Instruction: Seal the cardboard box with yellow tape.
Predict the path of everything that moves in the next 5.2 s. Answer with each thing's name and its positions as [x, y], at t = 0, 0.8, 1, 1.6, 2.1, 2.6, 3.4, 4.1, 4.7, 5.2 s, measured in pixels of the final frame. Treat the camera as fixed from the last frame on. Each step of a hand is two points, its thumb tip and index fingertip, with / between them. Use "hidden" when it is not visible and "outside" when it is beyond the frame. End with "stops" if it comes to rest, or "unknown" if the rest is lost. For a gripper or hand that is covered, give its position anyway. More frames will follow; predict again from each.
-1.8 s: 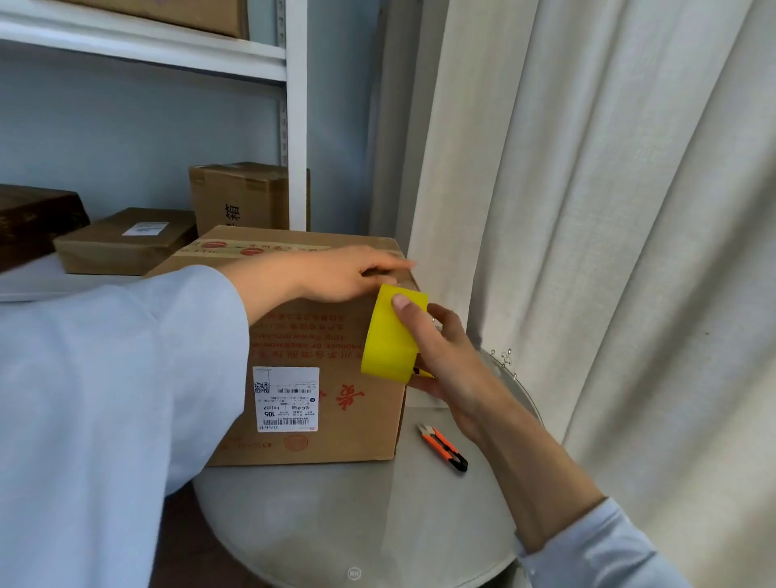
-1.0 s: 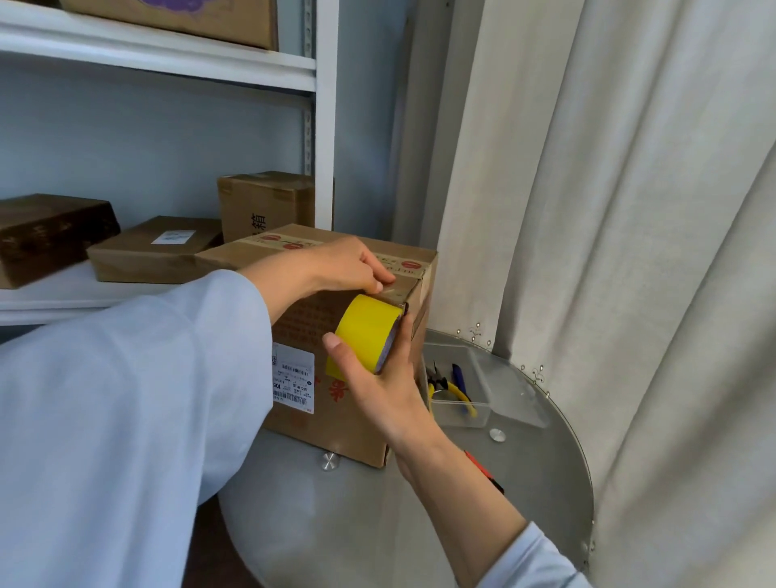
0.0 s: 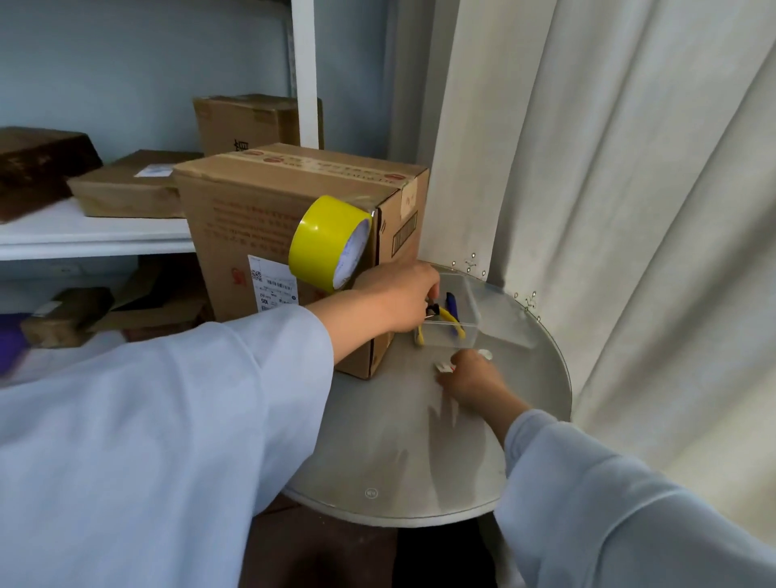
large cardboard box with red print: [303, 252] [303, 252] [303, 252] [303, 252] [303, 252] [303, 252] [303, 252] [303, 252] [303, 252] [287, 253]
yellow tape roll: [330, 244] [326, 248] [323, 246] [321, 239] [330, 254] [321, 254] [314, 257] [313, 257] [312, 259] [253, 245]
orange and black snips: [446, 369] [427, 263] [421, 243] [415, 221] [366, 171] [418, 206] [403, 214] [377, 206] [366, 167] [359, 170]
left hand: [423, 297]/[436, 293] [367, 178]/[327, 201] [357, 208]/[349, 217] [362, 197]/[354, 225] [358, 219]/[362, 239] [357, 221]/[357, 235] [355, 222]/[349, 242] [355, 221]/[349, 241] [351, 213]/[352, 236] [315, 213]/[316, 218]
right hand: [439, 374]/[451, 370] [422, 257]/[410, 277] [413, 224]/[398, 261] [403, 211]/[397, 252] [357, 162]/[352, 194] [405, 202]/[397, 241] [389, 209]/[386, 246] [368, 200]/[367, 235] [348, 181]/[375, 189] [350, 202]/[362, 201]

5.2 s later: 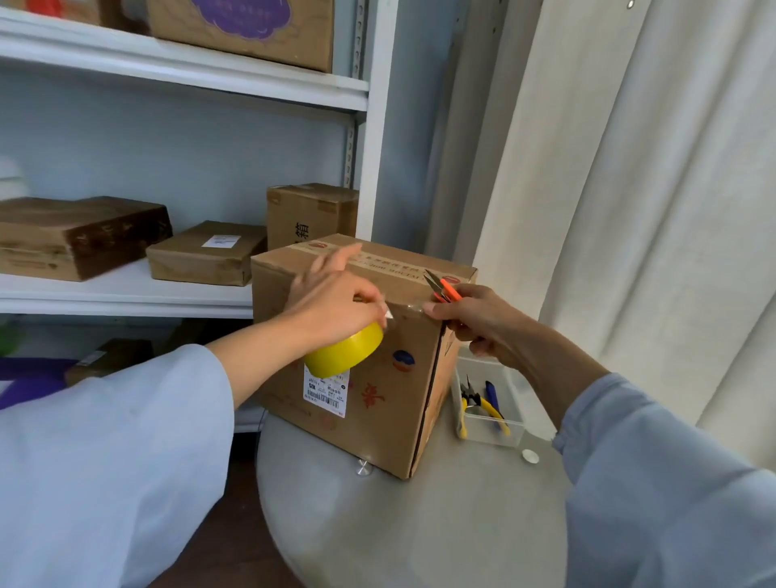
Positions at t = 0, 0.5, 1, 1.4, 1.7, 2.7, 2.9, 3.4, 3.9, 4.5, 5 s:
large cardboard box with red print: [361, 349] [354, 352] [369, 362] [373, 364] [379, 361] [365, 363] [358, 365] [372, 365] stops
yellow tape roll: [344, 349] [347, 367] [338, 372] [288, 367] [307, 373] [284, 381] [322, 402] [382, 395] [386, 397] [376, 391] [381, 385]
orange and black snips: [444, 287] [471, 287] [479, 295] [443, 288] [437, 293] [426, 280] [449, 277] [475, 290] [451, 302] [430, 253] [446, 270]
left hand: [391, 314]/[392, 319] [401, 338]/[403, 344] [392, 346]/[388, 346] [347, 343]/[353, 345] [368, 329]/[372, 339] [340, 341]/[346, 358] [380, 361]/[387, 375] [421, 339]/[429, 349] [425, 339]/[430, 342] [417, 338]/[412, 334] [419, 330]/[413, 344]
right hand: [421, 304]/[429, 301] [434, 294]/[453, 294] [468, 303]/[464, 303] [436, 291]/[433, 298] [432, 304]/[430, 309] [416, 296]/[414, 288] [434, 289]/[435, 285] [434, 296]/[435, 313] [412, 332]/[421, 333] [408, 282]/[422, 281] [428, 306]/[439, 306]

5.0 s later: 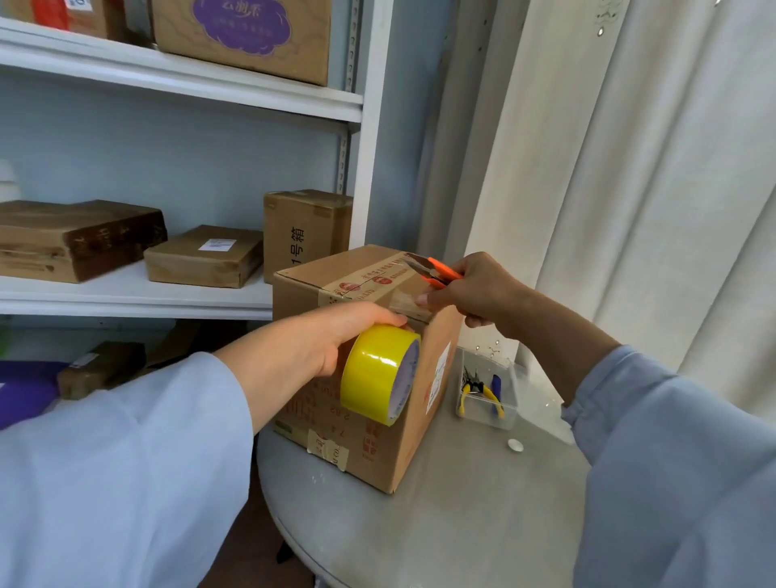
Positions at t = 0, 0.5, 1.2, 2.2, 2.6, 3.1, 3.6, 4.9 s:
yellow tape roll: [380, 372] [376, 361] [385, 358] [384, 362] [387, 362] stops
orange and black snips: [436, 270] [431, 274] [436, 276] [419, 274] [430, 275] [441, 279] [477, 333] [466, 340]
left hand: [413, 323]/[407, 336] [407, 316]/[393, 326] [416, 316]/[401, 326] [416, 313]/[399, 319] [420, 315]/[403, 322] [412, 321]/[399, 330] [417, 328]/[405, 340] [416, 330]/[403, 339]
right hand: [420, 303]/[430, 303] [418, 305]/[428, 308] [425, 303]/[434, 305] [398, 291]/[412, 289] [410, 299]/[419, 302] [432, 306]/[432, 305] [458, 321]/[443, 355] [449, 331]/[438, 362]

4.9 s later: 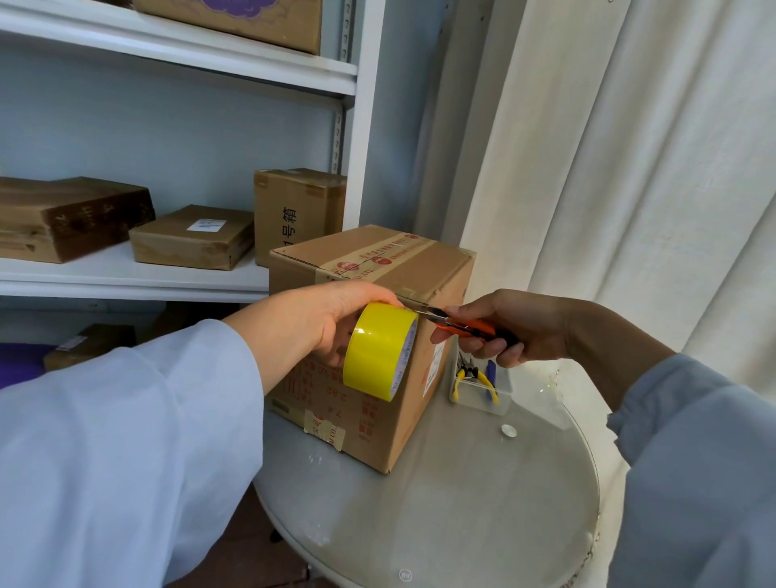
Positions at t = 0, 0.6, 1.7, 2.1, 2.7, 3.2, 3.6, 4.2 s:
large cardboard box with red print: [366, 342] [366, 342] [345, 339] [347, 332] [343, 330] [337, 330] [326, 340] [326, 343]
yellow tape roll: [381, 350] [381, 351] [282, 319] [294, 333] [270, 300] [292, 318] [335, 357] [366, 344]
orange and black snips: [462, 324] [456, 317] [432, 275] [438, 273] [432, 254] [401, 268] [416, 278] [403, 267]
left hand: [409, 313]/[396, 322] [410, 313]/[397, 324] [343, 294]/[348, 294] [350, 313]/[357, 315] [311, 254]/[313, 273] [325, 275]/[333, 291] [366, 322]/[376, 317] [398, 327]/[398, 302]
right hand: [445, 314]/[432, 347] [429, 309]/[427, 334] [409, 291]/[415, 295] [402, 283]/[427, 281] [416, 248]/[410, 273] [372, 260]/[382, 276] [384, 294]/[385, 277] [372, 283]/[383, 281]

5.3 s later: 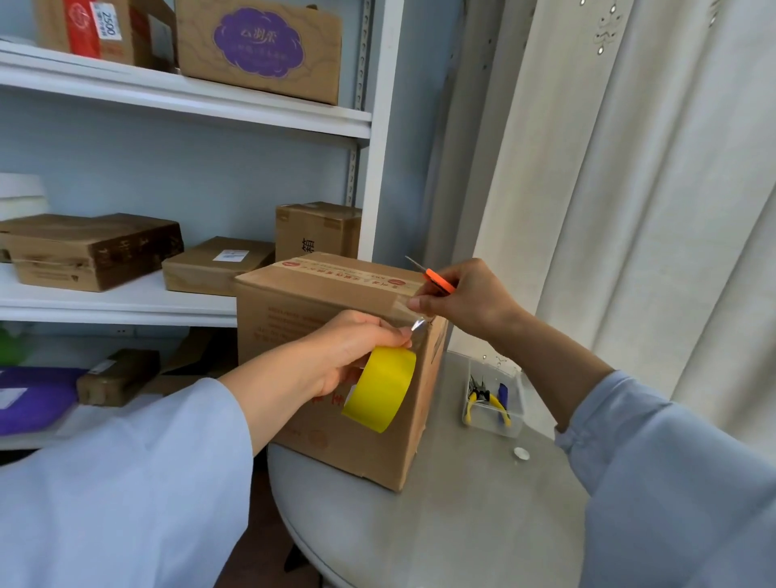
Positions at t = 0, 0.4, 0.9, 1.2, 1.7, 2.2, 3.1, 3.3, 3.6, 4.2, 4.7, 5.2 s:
yellow tape roll: [380, 387] [391, 363] [389, 364] [388, 366] [389, 369] [386, 368] [389, 375] [389, 376] [395, 373] [393, 374] [391, 371] [384, 373]
orange and black snips: [435, 278] [444, 261] [436, 272] [435, 277] [429, 282] [430, 282] [430, 287] [434, 289] [479, 324] [466, 339] [469, 329] [435, 301]
left hand: [414, 335]/[413, 345] [422, 313]/[422, 329] [418, 324]/[409, 339] [419, 326]/[409, 340] [415, 322]/[407, 342] [415, 321]/[408, 341] [418, 329]/[409, 343] [413, 335]/[407, 346] [416, 330]/[412, 346] [415, 336]/[412, 346] [413, 333]/[408, 345] [409, 333]/[411, 351]
right hand: [405, 301]/[413, 304] [417, 286]/[435, 290] [413, 299]/[427, 304] [412, 304]/[426, 307] [412, 308]/[420, 309] [410, 304]/[422, 298] [393, 300]/[417, 309] [409, 297]/[425, 314] [456, 301]/[441, 338] [445, 321]/[434, 360] [437, 315]/[434, 346] [408, 322]/[418, 324]

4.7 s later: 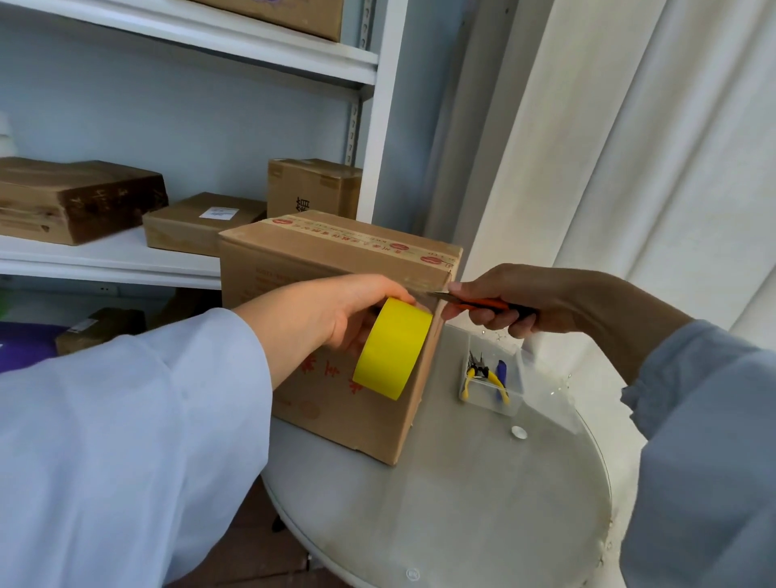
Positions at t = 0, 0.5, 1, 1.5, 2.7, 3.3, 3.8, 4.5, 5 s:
large cardboard box with red print: [339, 333] [339, 333] [340, 337] [348, 331] [377, 352] stops
yellow tape roll: [392, 348] [384, 350] [323, 323] [289, 303] [349, 358] [352, 346] [366, 322] [367, 341] [362, 352]
orange and black snips: [483, 304] [446, 271] [439, 271] [437, 267] [458, 259] [435, 243] [414, 230] [405, 258] [408, 248]
left hand: [419, 306]/[412, 319] [414, 306]/[415, 326] [371, 285]/[373, 282] [350, 285]/[345, 271] [398, 313]/[412, 319] [395, 311]/[405, 301] [406, 274]/[412, 273] [405, 303]/[406, 288] [395, 302]/[401, 294]
right hand: [447, 287]/[442, 322] [413, 293]/[424, 296] [418, 296]/[423, 298] [420, 267]/[422, 266] [440, 263]/[432, 269] [399, 258]/[405, 269] [379, 242]/[391, 239] [387, 258]/[393, 243] [382, 254]/[387, 243]

